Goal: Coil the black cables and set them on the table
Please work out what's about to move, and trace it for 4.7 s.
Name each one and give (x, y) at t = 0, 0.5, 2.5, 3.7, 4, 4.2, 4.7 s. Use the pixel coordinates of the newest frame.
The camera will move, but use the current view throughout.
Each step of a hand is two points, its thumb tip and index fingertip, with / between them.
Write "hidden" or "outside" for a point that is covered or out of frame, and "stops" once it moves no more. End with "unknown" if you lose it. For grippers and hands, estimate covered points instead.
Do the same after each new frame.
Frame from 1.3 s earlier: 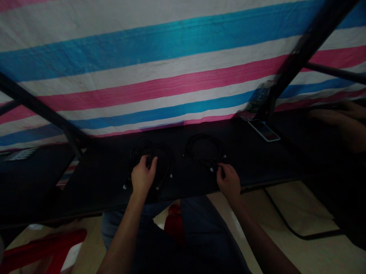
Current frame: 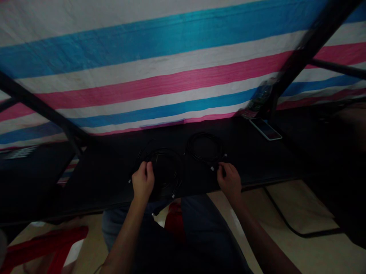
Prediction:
black cable: (146, 160) hidden (186, 236) (175, 212) (176, 210) (176, 208) (184, 221)
black cable: (162, 177) (148, 185) stops
right hand: (220, 168)/(217, 165) (221, 168)/(217, 165) (180, 240)/(186, 253) (210, 192)/(227, 200) (212, 181)/(226, 192) (216, 175)/(226, 186) (206, 187)/(219, 200)

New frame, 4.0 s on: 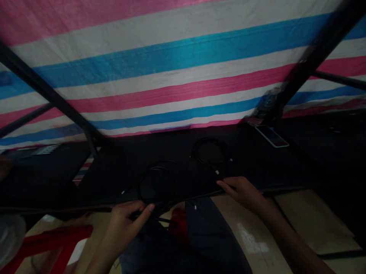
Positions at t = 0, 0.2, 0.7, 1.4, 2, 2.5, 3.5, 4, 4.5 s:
black cable: (182, 207) (181, 205) (189, 218) (189, 207) (189, 208) (199, 222) (195, 218) (192, 210) (197, 204)
left hand: (149, 205)/(140, 222) (149, 204)/(140, 222) (169, 211)/(164, 227) (158, 206)/(158, 218) (156, 197)/(155, 208) (188, 218)/(186, 232) (184, 210)/(185, 222) (179, 208)/(179, 219) (169, 209)/(166, 220)
right hand: (217, 183)/(231, 195) (221, 177)/(230, 189) (211, 188)/(223, 202) (230, 176)/(242, 191) (234, 181)/(240, 194) (218, 208)/(218, 216) (210, 206)/(206, 209) (214, 200)/(219, 210) (230, 190)/(234, 199)

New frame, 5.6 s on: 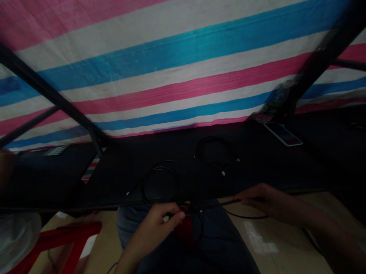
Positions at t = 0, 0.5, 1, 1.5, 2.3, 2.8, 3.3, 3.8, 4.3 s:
black cable: (212, 210) (214, 206) (206, 217) (218, 203) (212, 197) (202, 207) (204, 204) (197, 214) (191, 203)
left hand: (183, 211)/(179, 225) (181, 214)/(175, 230) (190, 215)/(183, 230) (180, 198)/(177, 215) (187, 203)/(179, 221) (184, 202)/(184, 217) (180, 205)/(180, 218) (193, 214)/(191, 226) (167, 209)/(166, 214)
right hand: (239, 201)/(232, 203) (236, 194)/(230, 195) (225, 214)/(214, 219) (255, 181)/(244, 174) (235, 184)/(223, 177) (215, 208)/(204, 205) (222, 197)/(212, 193) (205, 212)/(193, 207) (216, 204)/(213, 212)

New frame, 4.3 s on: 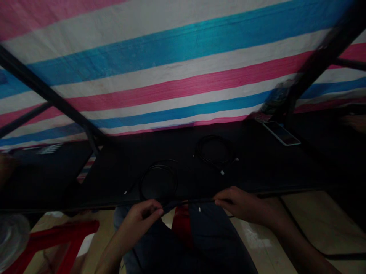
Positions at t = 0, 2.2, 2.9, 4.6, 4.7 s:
black cable: (189, 203) (199, 212) (204, 215) (177, 175) (173, 156)
left hand: (165, 209)/(164, 215) (182, 217)/(189, 220) (176, 220)/(173, 231) unknown
right hand: (215, 203)/(211, 212) (216, 210)/(212, 218) (220, 212)/(225, 223) (242, 189)/(248, 199) (229, 193)/(234, 203)

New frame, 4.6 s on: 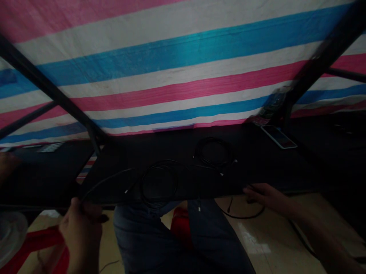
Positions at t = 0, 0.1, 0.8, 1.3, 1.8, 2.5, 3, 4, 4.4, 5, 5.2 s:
black cable: (177, 175) (175, 156) (183, 210) (209, 231) (189, 210) (189, 211) (188, 205) (181, 214) (178, 216) (176, 208) (176, 204)
right hand: (241, 189)/(247, 199) (228, 193)/(233, 203) (202, 195)/(198, 196) (206, 211)/(201, 219) (212, 201)/(223, 213) (206, 201)/(216, 211) (209, 193)/(216, 207) unknown

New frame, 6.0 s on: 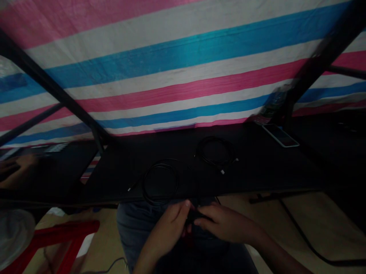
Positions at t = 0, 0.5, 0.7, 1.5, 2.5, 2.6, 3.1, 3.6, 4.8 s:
black cable: (197, 225) (186, 210) (191, 212) (182, 202) (182, 200) (183, 202) (187, 207) (182, 195) (185, 202)
left hand: (189, 202)/(194, 213) (162, 193)/(164, 199) (170, 197)/(173, 205) (151, 186)/(152, 211) (148, 188)/(148, 213) (150, 187)/(148, 214) (162, 191)/(157, 215) (150, 186)/(150, 213) (153, 186)/(163, 199)
right hand: (196, 221)/(193, 228) (206, 200)/(209, 210) (205, 195)/(214, 211) (201, 193)/(208, 209) (198, 198)/(198, 201) (198, 198)/(199, 201) (201, 197)/(199, 197) (195, 213)/(192, 205) (200, 192)/(202, 197)

